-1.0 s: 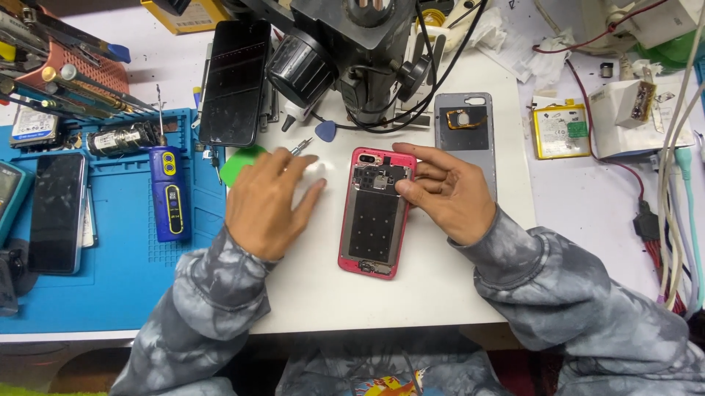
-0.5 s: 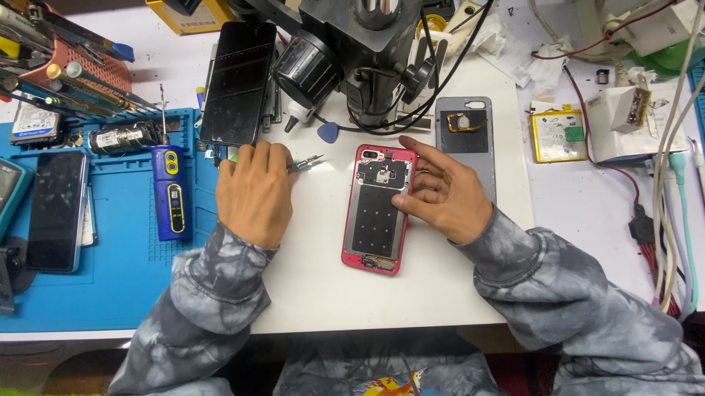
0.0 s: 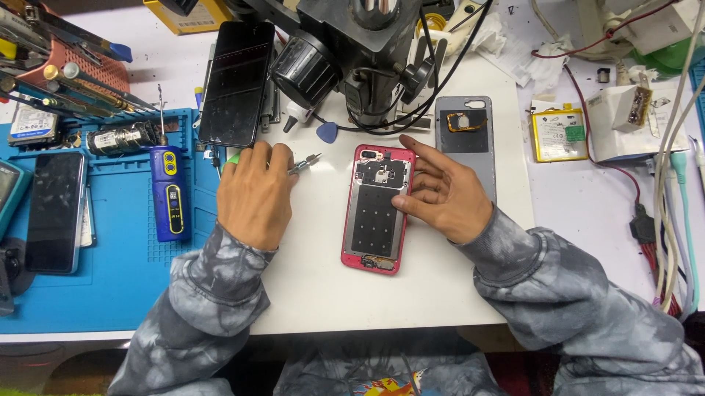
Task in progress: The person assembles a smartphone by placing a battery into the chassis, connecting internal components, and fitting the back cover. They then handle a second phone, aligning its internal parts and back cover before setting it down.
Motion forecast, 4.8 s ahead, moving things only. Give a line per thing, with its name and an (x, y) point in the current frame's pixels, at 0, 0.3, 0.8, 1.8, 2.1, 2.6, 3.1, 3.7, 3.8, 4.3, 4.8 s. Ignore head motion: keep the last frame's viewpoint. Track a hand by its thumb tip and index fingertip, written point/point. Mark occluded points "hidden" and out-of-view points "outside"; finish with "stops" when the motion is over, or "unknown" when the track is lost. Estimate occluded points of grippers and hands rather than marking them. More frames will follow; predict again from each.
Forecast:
red open phone chassis: (378, 209) (375, 210) (370, 222) (371, 227) stops
gray phone back cover: (466, 147) (466, 147) (466, 147) (466, 147) (467, 152) (489, 123) (479, 142) (474, 148) stops
thin silver screwdriver: (293, 169) (296, 170) (291, 187) stops
left hand: (290, 177)/(287, 167) (318, 175)/(304, 151) (358, 214)/(352, 158) (355, 208)/(352, 172) (353, 205)/(353, 173) stops
right hand: (396, 203)/(405, 141) (399, 200)/(406, 144) (397, 208)/(399, 154) (406, 192)/(403, 170) (437, 170)/(473, 113) (486, 141)/(490, 106) (458, 148)/(469, 119) (444, 146)/(448, 120) (452, 143)/(449, 122) (457, 123)/(453, 123) (451, 120)/(459, 127)

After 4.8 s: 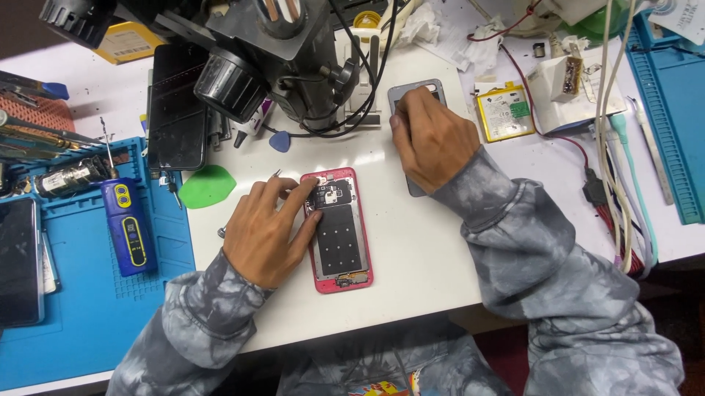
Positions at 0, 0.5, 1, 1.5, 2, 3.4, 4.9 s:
thin silver screwdriver: (250, 201) (250, 201) (250, 201) (250, 201) (237, 193) (253, 199) (228, 211)
blue and yellow electric screwdriver: (130, 227) (130, 227) (130, 227) (130, 227) (130, 227) (130, 227) (205, 263)
left hand: (317, 212)/(312, 181) (316, 210)/(311, 180) (305, 221)/(311, 211) (322, 278)/(322, 196) (281, 212)/(262, 182) (287, 240)/(274, 231) (185, 290)/(219, 238)
right hand: (393, 114)/(403, 119) (352, 198)/(352, 174) (353, 256)/(334, 191) (366, 303)/(319, 202) (359, 293)/(316, 204) (362, 300)/(312, 214) (351, 233)/(337, 195)

